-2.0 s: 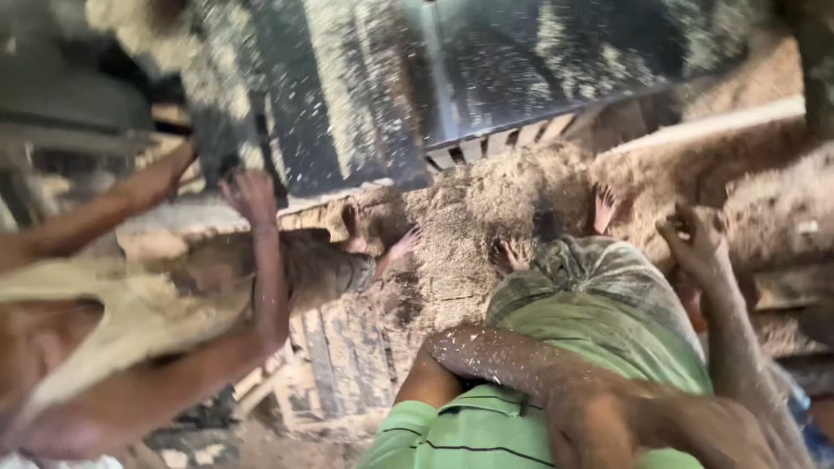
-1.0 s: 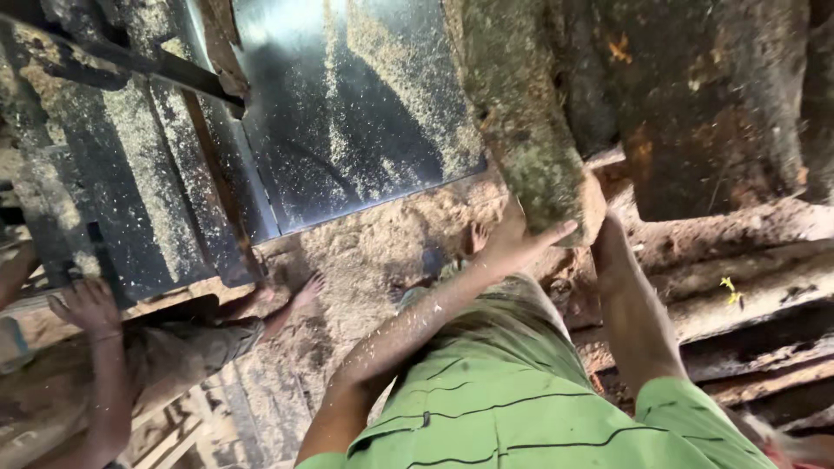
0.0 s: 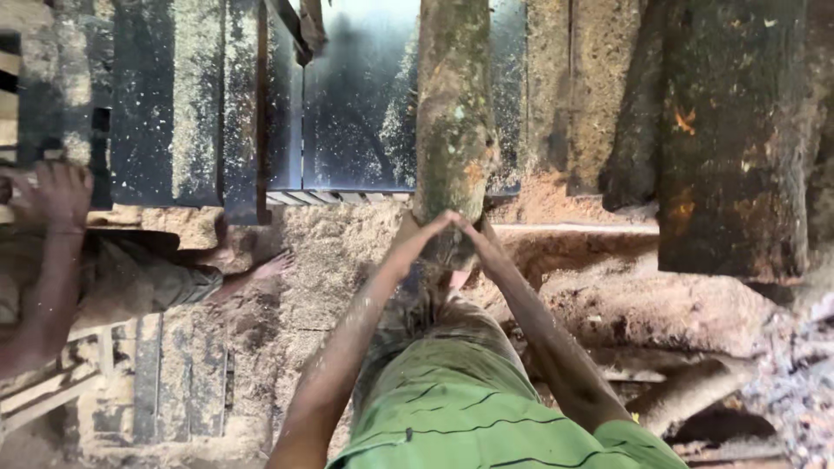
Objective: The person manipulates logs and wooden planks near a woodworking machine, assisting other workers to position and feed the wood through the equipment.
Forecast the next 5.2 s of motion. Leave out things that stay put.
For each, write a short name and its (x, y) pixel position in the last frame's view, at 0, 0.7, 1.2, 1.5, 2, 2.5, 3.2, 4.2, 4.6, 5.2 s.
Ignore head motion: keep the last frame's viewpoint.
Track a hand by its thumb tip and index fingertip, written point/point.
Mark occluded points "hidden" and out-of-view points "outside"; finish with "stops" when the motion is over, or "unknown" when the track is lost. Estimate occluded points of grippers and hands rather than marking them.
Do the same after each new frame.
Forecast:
mossy log, sawn into a plank: (453, 111) (421, 127) (391, 287) (380, 313) (371, 279) (369, 260) (352, 145) outside outside outside
left hand: (452, 221)/(427, 205) (364, 245)/(377, 223) (352, 450)/(352, 411) (344, 468)/(354, 438) (343, 429)/(344, 390) (344, 408)/(354, 376) (340, 286)/(354, 269) (322, 55)/(310, 79) outside (286, 100)/(302, 102)
right hand: (460, 223)/(480, 218) (392, 210)/(447, 186) (401, 419)/(408, 394) (380, 448)/(397, 418) (384, 401)/(402, 378) (389, 378)/(402, 355) (380, 255)/(393, 240) outside outside outside

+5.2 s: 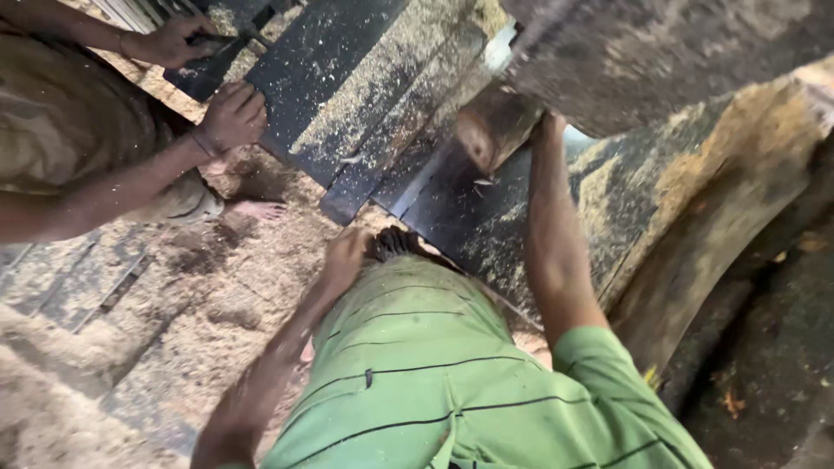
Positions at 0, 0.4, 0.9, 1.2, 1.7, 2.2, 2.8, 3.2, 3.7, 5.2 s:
mossy log, sawn into a plank: (499, 124) (526, 106) (610, 135) (610, 135) (470, 328) (407, 384) (202, 465) (181, 450) (184, 444) (368, 257)
left hand: (363, 232)/(368, 232) (262, 310)/(259, 316) (250, 323)/(236, 321) (234, 312)/(228, 301) (358, 412)/(356, 354) outside/(319, 408) outside outside outside (320, 327)/(314, 304)
right hand: (574, 78)/(554, 68) (637, 39)/(622, 38) (562, 247)/(560, 241) (575, 308)/(570, 300) (413, 419)/(435, 397) (376, 444)/(384, 410) outside outside outside (337, 302)/(380, 290)

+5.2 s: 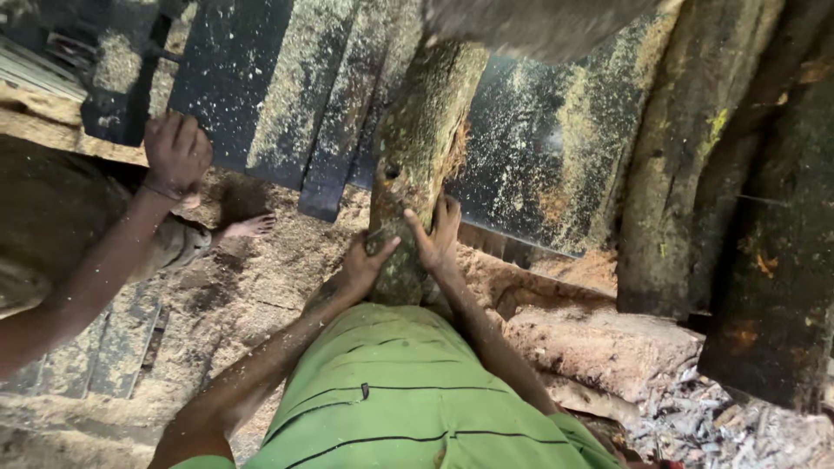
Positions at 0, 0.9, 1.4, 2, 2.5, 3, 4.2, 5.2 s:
mossy log, sawn into a plank: (420, 150) (452, 86) outside outside (507, 132) (388, 251) (347, 205) outside
left hand: (401, 247)/(383, 233) (456, 52)/(427, 30) (463, 57)/(431, 44) (352, 237)/(346, 234) (343, 280)/(338, 273) (326, 300)/(345, 306) (286, 319)/(283, 290) (414, 120)/(376, 61)
right hand: (407, 213)/(443, 191) (468, 33)/(477, 34) outside (454, 74)/(493, 39) (479, 153)/(543, 132) (405, 287)/(422, 269) (356, 195)/(392, 187) (371, 85)/(410, 90)

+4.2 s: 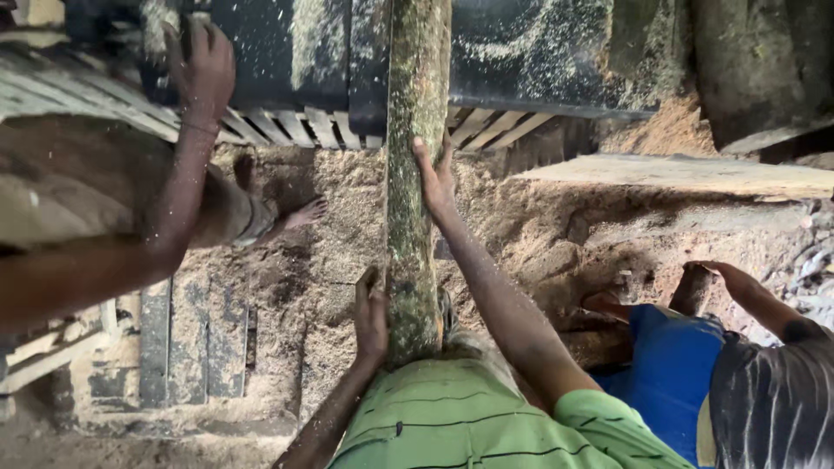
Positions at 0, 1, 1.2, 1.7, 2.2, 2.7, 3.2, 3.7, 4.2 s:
mossy log, sawn into a plank: (416, 156) outside outside outside outside outside outside (473, 174) (444, 209)
left hand: (386, 294)/(373, 269) (460, 48)/outside (449, 7)/outside outside (426, 67)/(409, 69) (388, 203)/(377, 216) (387, 222)/(377, 223) (458, 281)/(455, 266) (435, 339)/(433, 324)
right hand: (420, 148)/(453, 135) (404, 28)/(444, 24) outside outside outside outside (476, 43)/outside (477, 283)/(476, 264) (477, 284)/(475, 278)

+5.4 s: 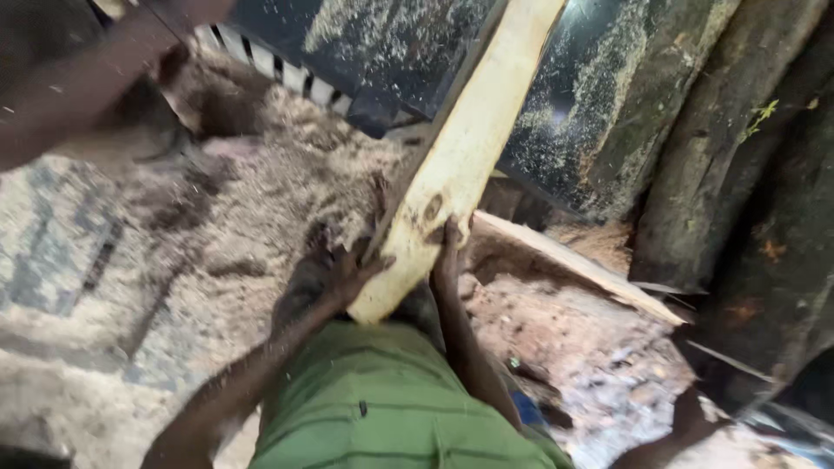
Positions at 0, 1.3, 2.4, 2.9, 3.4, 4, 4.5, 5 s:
mossy log, sawn into a plank: (463, 143) (482, 21) outside (538, 36) (567, 114) (397, 197) (345, 193) (396, 137)
left hand: (392, 259)/(380, 253) (428, 117)/(410, 89) (446, 64)/(441, 52) (257, 289)/(256, 306) (270, 174)/(260, 170) (298, 304)/(300, 288) (230, 364)/(240, 347) (298, 283)/(297, 266)
right hand: (454, 225)/(449, 222) (489, 67)/(504, 80) outside outside (565, 163)/(583, 176) (378, 305)/(364, 279) (327, 271)/(345, 254) (395, 198)/(404, 191)

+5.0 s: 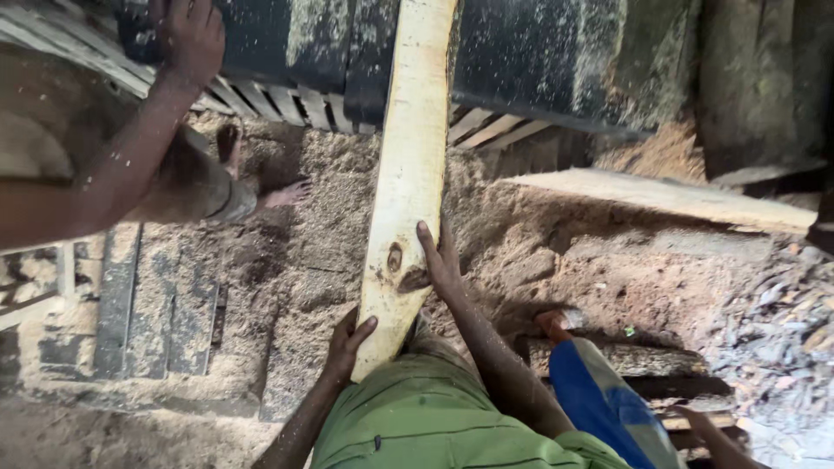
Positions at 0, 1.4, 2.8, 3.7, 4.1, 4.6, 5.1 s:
mossy log, sawn into a plank: (410, 169) outside hidden hidden hidden hidden hidden
left hand: (374, 318)/(374, 302) outside outside outside outside outside (415, 32)/(408, 29)
right hand: (422, 224)/(436, 210) outside (502, 204)/(512, 201) (477, 197)/(470, 203) (510, 168)/(501, 171) (538, 170)/(528, 171) outside

